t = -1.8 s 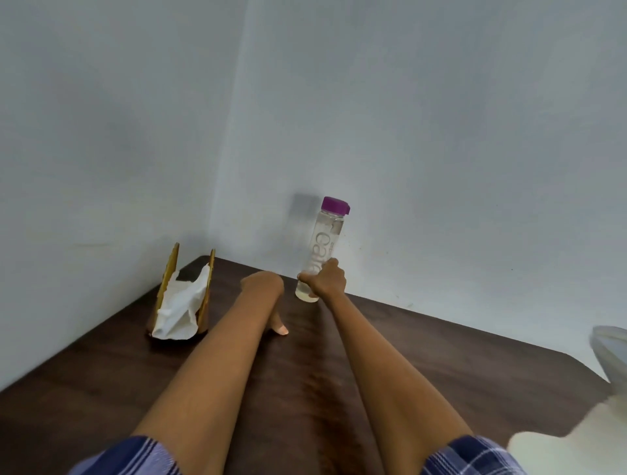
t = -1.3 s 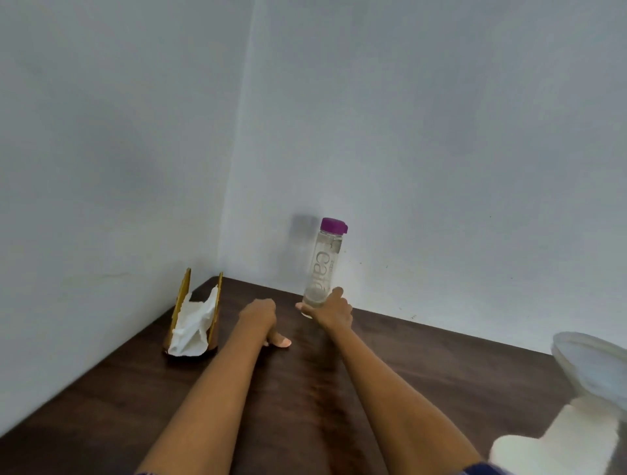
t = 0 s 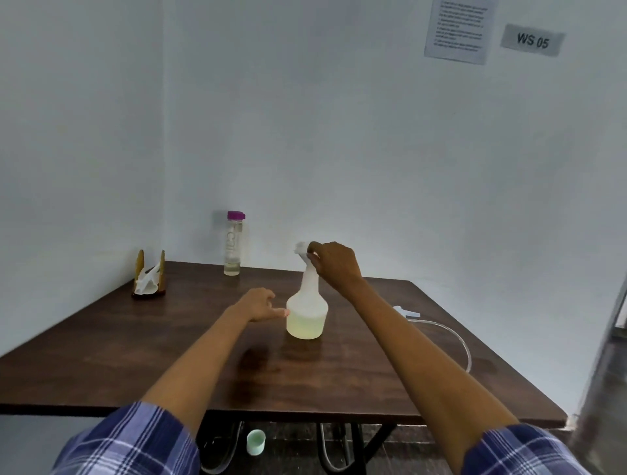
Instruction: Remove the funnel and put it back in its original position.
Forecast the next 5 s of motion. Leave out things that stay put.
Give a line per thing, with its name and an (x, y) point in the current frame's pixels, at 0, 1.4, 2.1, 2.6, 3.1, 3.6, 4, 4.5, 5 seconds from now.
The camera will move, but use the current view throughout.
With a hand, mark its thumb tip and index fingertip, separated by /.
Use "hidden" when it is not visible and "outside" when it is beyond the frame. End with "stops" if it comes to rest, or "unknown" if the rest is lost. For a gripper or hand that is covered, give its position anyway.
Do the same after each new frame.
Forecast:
white plastic funnel: (306, 252) (311, 250) (313, 254) (312, 247) (317, 253) (318, 248) (316, 255) (322, 243) (330, 232)
left hand: (288, 311)/(272, 298) (320, 304)/(301, 303) (320, 305)/(301, 303) (319, 304)/(301, 302) (320, 304)/(301, 303) (320, 303)/(302, 299) (320, 305)/(302, 304) (320, 305)/(302, 302) (320, 304)/(302, 295)
right hand: (309, 249)/(313, 251) (333, 248)/(336, 237) (329, 245)/(341, 237) (327, 245)/(332, 240) (332, 251)/(328, 249) (340, 251)/(338, 254) (337, 257)/(334, 261) (343, 244)/(338, 245) (351, 236)/(342, 238)

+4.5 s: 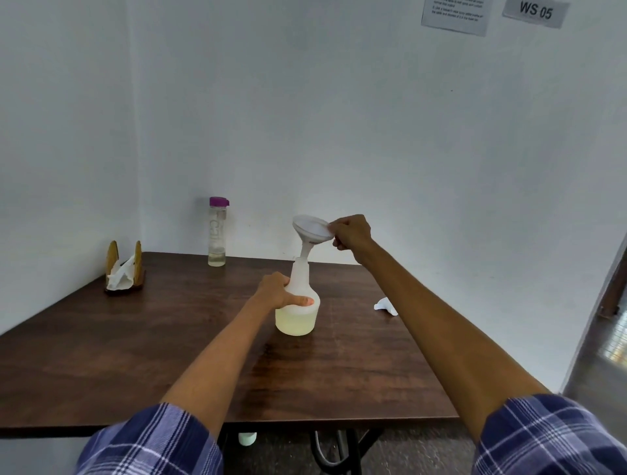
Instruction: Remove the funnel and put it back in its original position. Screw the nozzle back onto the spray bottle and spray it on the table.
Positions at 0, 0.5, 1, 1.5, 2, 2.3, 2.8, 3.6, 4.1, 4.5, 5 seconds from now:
white plastic funnel: (312, 231) (321, 220) (237, 246) (240, 258) (248, 254) (251, 260) stops
white spray nozzle with tube: (386, 307) (386, 307) (386, 307) (386, 307) (386, 307) (386, 307) (378, 300) (365, 290) (342, 160) (329, 150) (317, 161)
left hand: (311, 299)/(291, 295) (311, 298)/(292, 288) (189, 299)/(195, 295) (171, 290)/(156, 283) (173, 279)/(172, 275) (163, 292)/(155, 282) (264, 308)/(244, 281) (313, 288)/(292, 283) stops
right hand: (335, 232)/(330, 234) (344, 224)/(335, 226) (255, 235)/(249, 240) (237, 265)/(235, 264) (231, 267)/(229, 269) (212, 260)/(209, 260) (300, 205)/(297, 201) (367, 295)/(368, 289) (347, 185)/(347, 165) (333, 173)/(335, 150) (319, 181)/(322, 160)

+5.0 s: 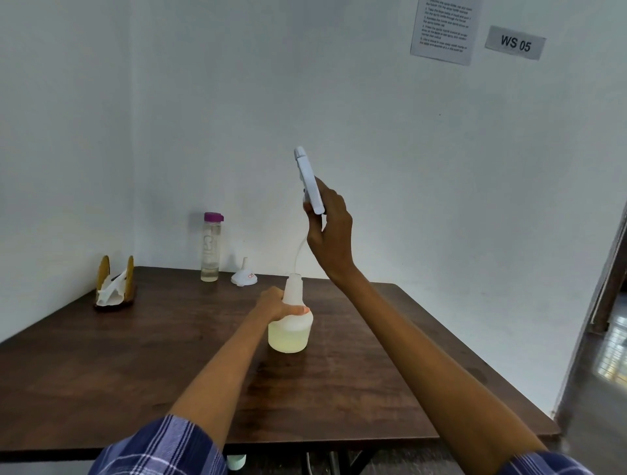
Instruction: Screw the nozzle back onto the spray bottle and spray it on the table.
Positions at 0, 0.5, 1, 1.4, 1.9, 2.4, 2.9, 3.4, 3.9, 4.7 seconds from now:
white spray nozzle with tube: (310, 182) (289, 177) (293, 255) (296, 257) (293, 256) (301, 258) (304, 258) (299, 266) stops
left hand: (307, 306)/(283, 299) (307, 305)/(284, 298) (306, 306)/(290, 302) (306, 305)/(290, 304) (306, 303)/(293, 302) (302, 306)/(293, 308) (305, 306)/(294, 307) (307, 304)/(293, 303) stops
right hand: (311, 201)/(315, 181) (298, 189)/(292, 191) (293, 256)/(297, 274) (297, 267)/(296, 275) (292, 270)/(297, 277) (286, 270)/(300, 272) (308, 276)/(307, 283) (323, 286)/(309, 284) (294, 283)/(301, 267) (295, 277)/(289, 270)

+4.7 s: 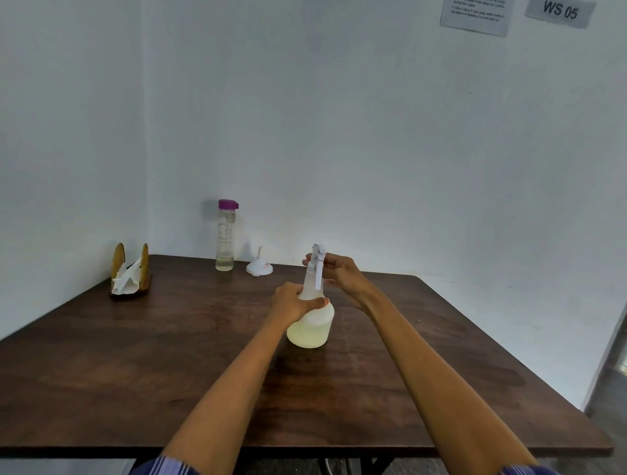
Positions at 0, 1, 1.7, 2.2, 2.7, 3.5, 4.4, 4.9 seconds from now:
translucent spray bottle: (311, 318) (312, 318) (316, 318) (356, 351) (355, 354) (498, 376) (370, 364) (357, 312)
white spray nozzle with tube: (317, 260) (313, 256) (306, 253) (316, 273) (272, 306) (413, 319) (292, 309) (364, 242)
left hand: (326, 296)/(311, 295) (326, 293)/(303, 291) (335, 312)/(305, 292) (353, 384)/(339, 361) (120, 315)/(114, 317) (207, 311)/(213, 309) (169, 318)/(174, 312) (212, 296)/(218, 296)
right hand: (315, 268)/(309, 260) (314, 269)/(307, 263) (307, 270)/(314, 268) (309, 288)/(293, 285) (269, 315)/(279, 333) (411, 336)/(405, 346) (289, 325)/(291, 330) (339, 257)/(356, 258)

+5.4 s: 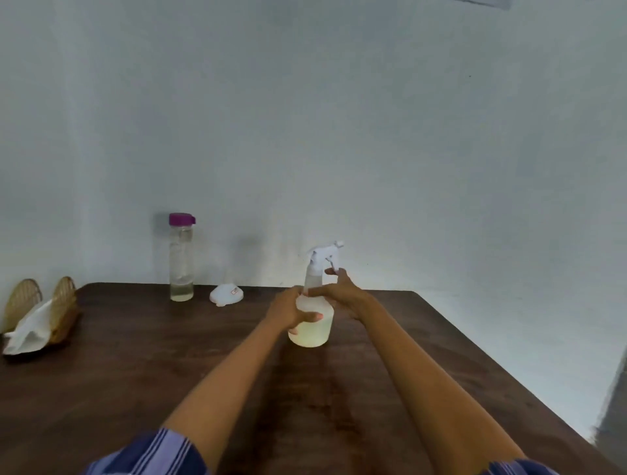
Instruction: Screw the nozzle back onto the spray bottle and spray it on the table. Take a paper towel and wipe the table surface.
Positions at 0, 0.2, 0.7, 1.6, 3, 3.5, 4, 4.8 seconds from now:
translucent spray bottle: (312, 315) (309, 300) (296, 281) stops
white spray nozzle with tube: (325, 254) (323, 247) (307, 235) stops
white paper towel: (30, 328) (30, 328) (30, 328) (30, 328) (24, 293) (164, 335) (189, 401) (229, 348)
left hand: (323, 315)/(307, 290) (309, 299)/(302, 278) (292, 279)/(285, 261) (200, 320)/(204, 320) outside outside outside (51, 386)/(53, 394)
right hand: (304, 292)/(328, 275) (312, 307)/(322, 281) (297, 285)/(307, 262) (253, 287)/(259, 295) (11, 276)/(23, 272) (159, 327)/(168, 320) (138, 415)/(169, 425) (225, 349)/(222, 347)

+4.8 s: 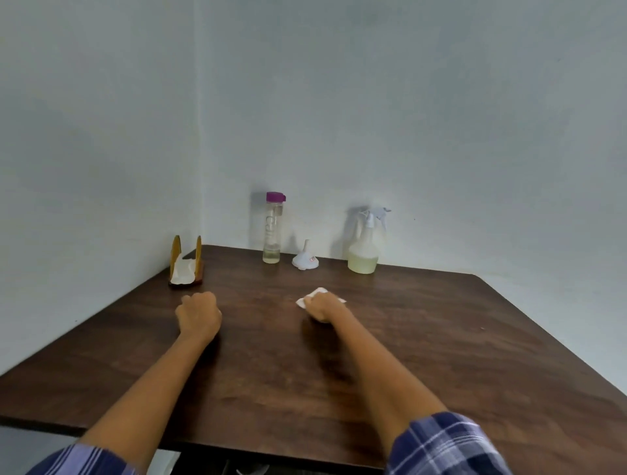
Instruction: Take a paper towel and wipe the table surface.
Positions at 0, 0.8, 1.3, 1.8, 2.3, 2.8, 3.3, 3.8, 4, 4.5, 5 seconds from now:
white paper towel: (317, 297) (315, 294) (284, 291) (424, 328) (213, 345) (479, 370) (247, 372) (508, 392) (362, 379) (437, 380) (411, 337)
left hand: (207, 304)/(206, 310) (194, 284)/(190, 310) (192, 281)/(188, 310) (193, 300)/(187, 324) (159, 309)/(157, 343) (195, 314)/(190, 345) (197, 317)/(189, 347) (211, 321)/(201, 347) (203, 324)/(192, 354) (217, 317)/(207, 345) (165, 303)/(143, 306)
right hand: (316, 296)/(312, 296) (307, 303)/(308, 311) (279, 297)/(272, 294) (399, 324)/(404, 332) (204, 362)/(205, 356) (448, 365)/(448, 369) (236, 391)/(251, 385) (468, 388)/(478, 395) (330, 385)/(339, 387) (408, 385)/(423, 386) (392, 334)/(407, 340)

